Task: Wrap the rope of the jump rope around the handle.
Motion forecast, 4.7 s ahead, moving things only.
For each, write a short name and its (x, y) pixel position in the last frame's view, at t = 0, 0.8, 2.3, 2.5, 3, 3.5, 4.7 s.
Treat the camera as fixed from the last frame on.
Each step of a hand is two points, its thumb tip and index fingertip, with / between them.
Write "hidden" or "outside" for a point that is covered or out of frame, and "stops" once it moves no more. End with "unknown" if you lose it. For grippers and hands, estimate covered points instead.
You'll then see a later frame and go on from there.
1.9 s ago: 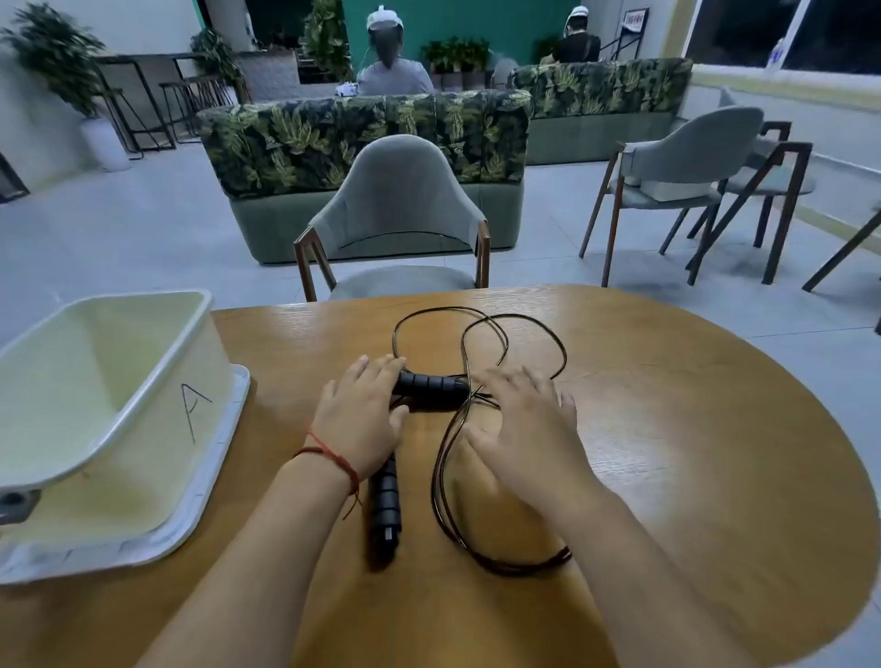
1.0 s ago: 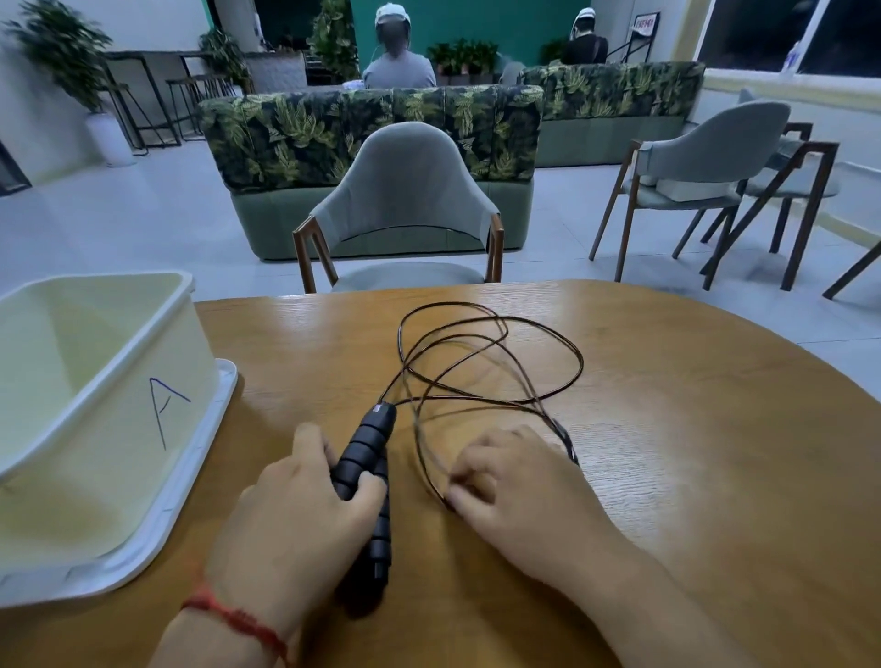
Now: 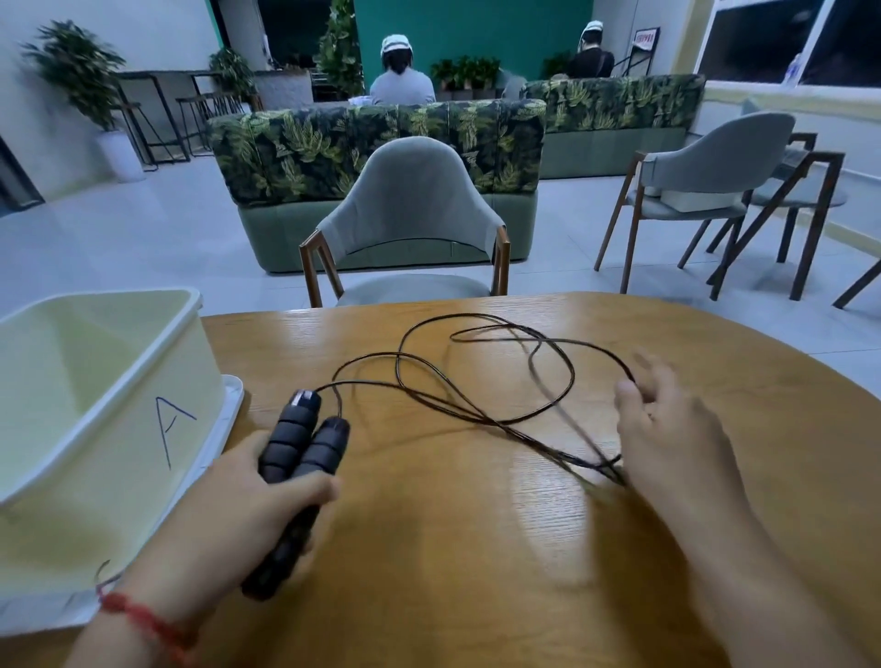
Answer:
black jump rope: (299, 468) (448, 471) (399, 465) (322, 431) (264, 424) (393, 446) (396, 446)
left hand: (348, 482)/(313, 477) (491, 508)/(445, 455) (447, 533)/(455, 476) (389, 436)/(394, 385) (313, 409)/(308, 410) (432, 450)/(399, 415) (341, 454)/(403, 430)
right hand: (623, 382)/(623, 355) (483, 439)/(465, 447) (483, 423)/(482, 465) (450, 458)/(463, 508) (479, 491)/(462, 517) (486, 431)/(492, 459) (422, 483)/(420, 482)

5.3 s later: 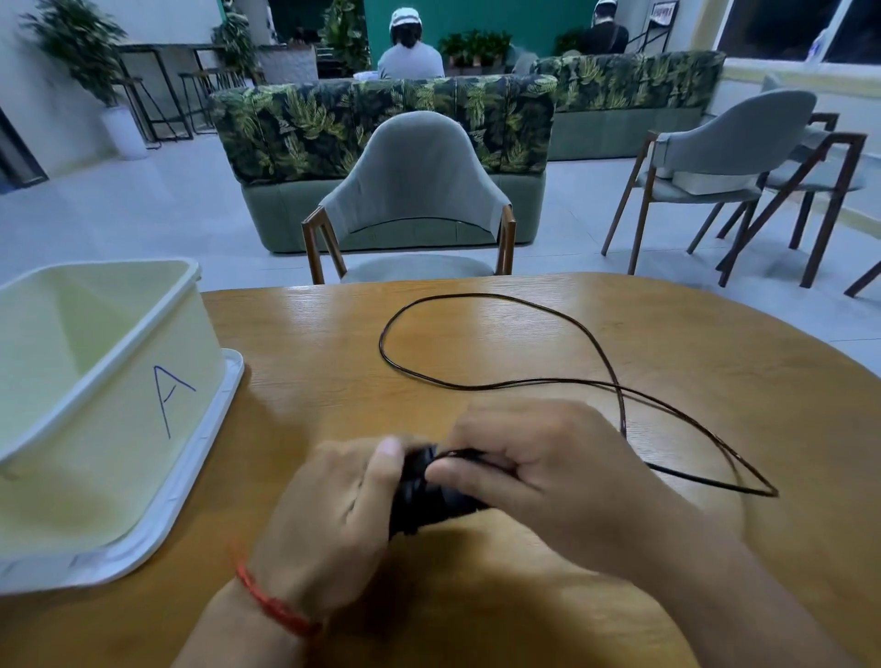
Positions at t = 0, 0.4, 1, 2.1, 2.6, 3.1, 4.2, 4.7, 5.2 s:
black jump rope: (429, 493) (482, 534) (412, 424) (474, 530) (487, 553) (457, 488) (323, 404) (407, 431) (391, 445)
left hand: (398, 427)/(427, 486) (523, 592)/(501, 460) (441, 464)/(444, 429) (508, 574)/(496, 492) (495, 500)/(530, 481) (459, 514)/(483, 427) (298, 394)/(338, 381) (440, 459)/(409, 356) (412, 454)/(414, 387)
right hand: (439, 465)/(454, 477) (460, 489)/(510, 483) (428, 439)/(447, 480) (444, 495)/(483, 484) (474, 500)/(529, 496) (456, 446)/(448, 459) (528, 387)/(561, 422) (474, 453)/(489, 476) (510, 391)/(511, 411)

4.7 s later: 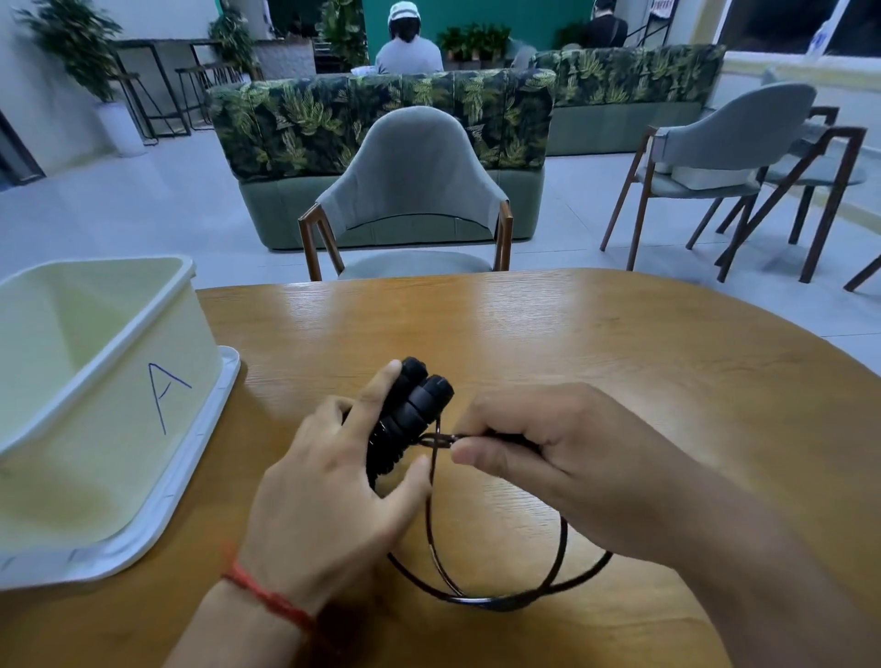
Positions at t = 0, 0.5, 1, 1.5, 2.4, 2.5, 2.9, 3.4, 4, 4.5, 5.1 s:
black jump rope: (399, 427) (380, 445) (373, 446) (375, 412) (405, 493) (432, 491) (407, 469) (369, 450) (373, 418) (459, 552) (339, 415)
left hand: (432, 455)/(402, 352) (405, 450)/(407, 384) (337, 422)/(418, 394) (362, 394)/(407, 395) (455, 481)/(463, 438) (454, 491)/(454, 473) (400, 454)/(429, 421) (351, 391)/(428, 403) (412, 418)/(387, 363) (460, 505)/(475, 490) (332, 380)/(384, 385)
right hand: (465, 449)/(480, 471) (502, 387)/(503, 407) (427, 414)/(398, 426) (437, 405)/(441, 457) (445, 382)/(372, 444) (487, 352)/(404, 399) (464, 410)/(424, 441) (453, 390)/(470, 419) (431, 461)/(455, 481) (459, 500)/(503, 480) (412, 422)/(372, 409)

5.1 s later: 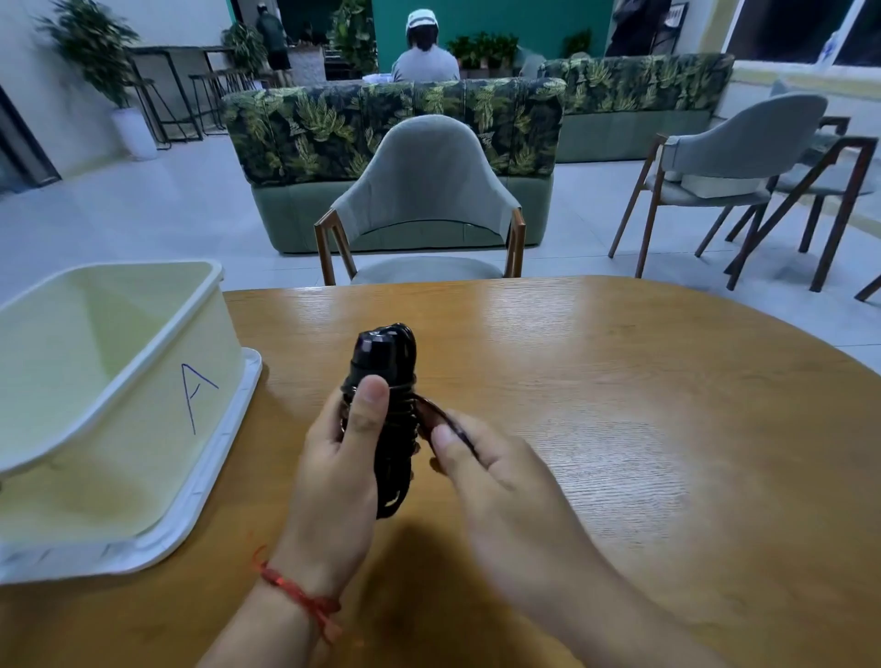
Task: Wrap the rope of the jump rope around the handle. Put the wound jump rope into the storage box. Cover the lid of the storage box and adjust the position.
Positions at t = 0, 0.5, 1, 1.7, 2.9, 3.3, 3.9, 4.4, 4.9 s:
black jump rope: (388, 416) (411, 407) (135, 352) outside (346, 404) stops
cream storage box marked A: (107, 404) (107, 404) (107, 404) (152, 398) (186, 363) (327, 328) (406, 397) (379, 501) (379, 501)
white box lid with gray handle: (179, 510) (179, 510) (179, 510) (179, 510) (179, 510) outside (12, 474) (104, 251) (381, 166)
left hand: (373, 383)/(413, 388) (386, 419)/(394, 345) (153, 385)/(146, 286) outside outside (25, 401)/(125, 388) (83, 490)/(95, 456) unknown
right hand: (442, 425)/(403, 412) (395, 453)/(410, 375) (286, 347)/(253, 332) (61, 362)/(76, 364) (265, 316)/(274, 310) (413, 350)/(425, 329) (540, 389)/(549, 388) (560, 252)/(599, 96) (645, 190)/(611, 140)

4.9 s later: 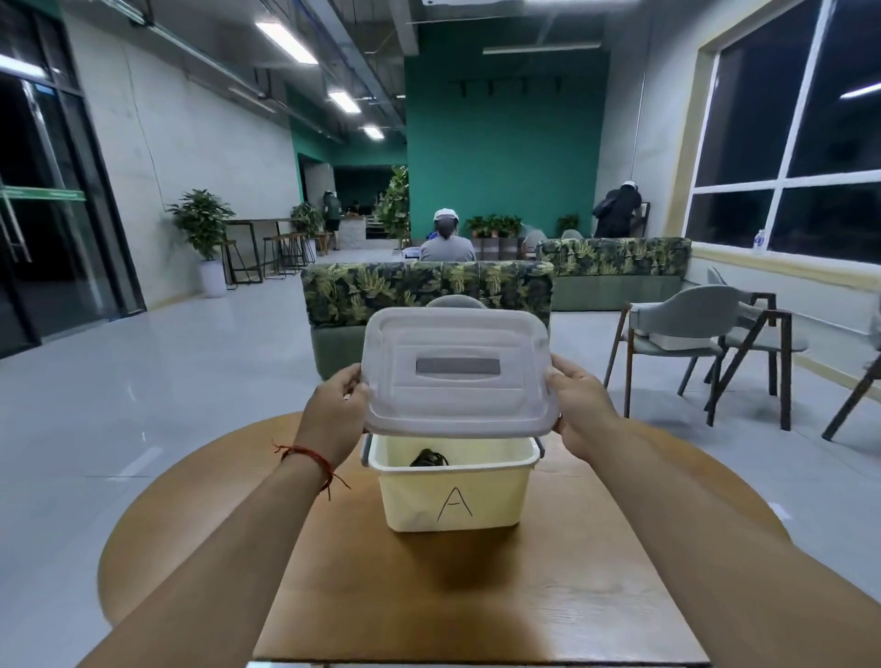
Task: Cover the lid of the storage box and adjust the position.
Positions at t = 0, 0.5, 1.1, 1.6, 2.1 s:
white box lid with gray handle: (457, 372) (449, 426) stops
left hand: (359, 388)/(378, 374) (372, 437)/(375, 452) (379, 431)/(378, 416) (382, 434)/(391, 423) (390, 431)/(394, 424)
right hand: (546, 378)/(531, 363) (507, 421)/(506, 429) (500, 425)/(513, 418) (499, 424)/(511, 412) (499, 431)/(510, 421)

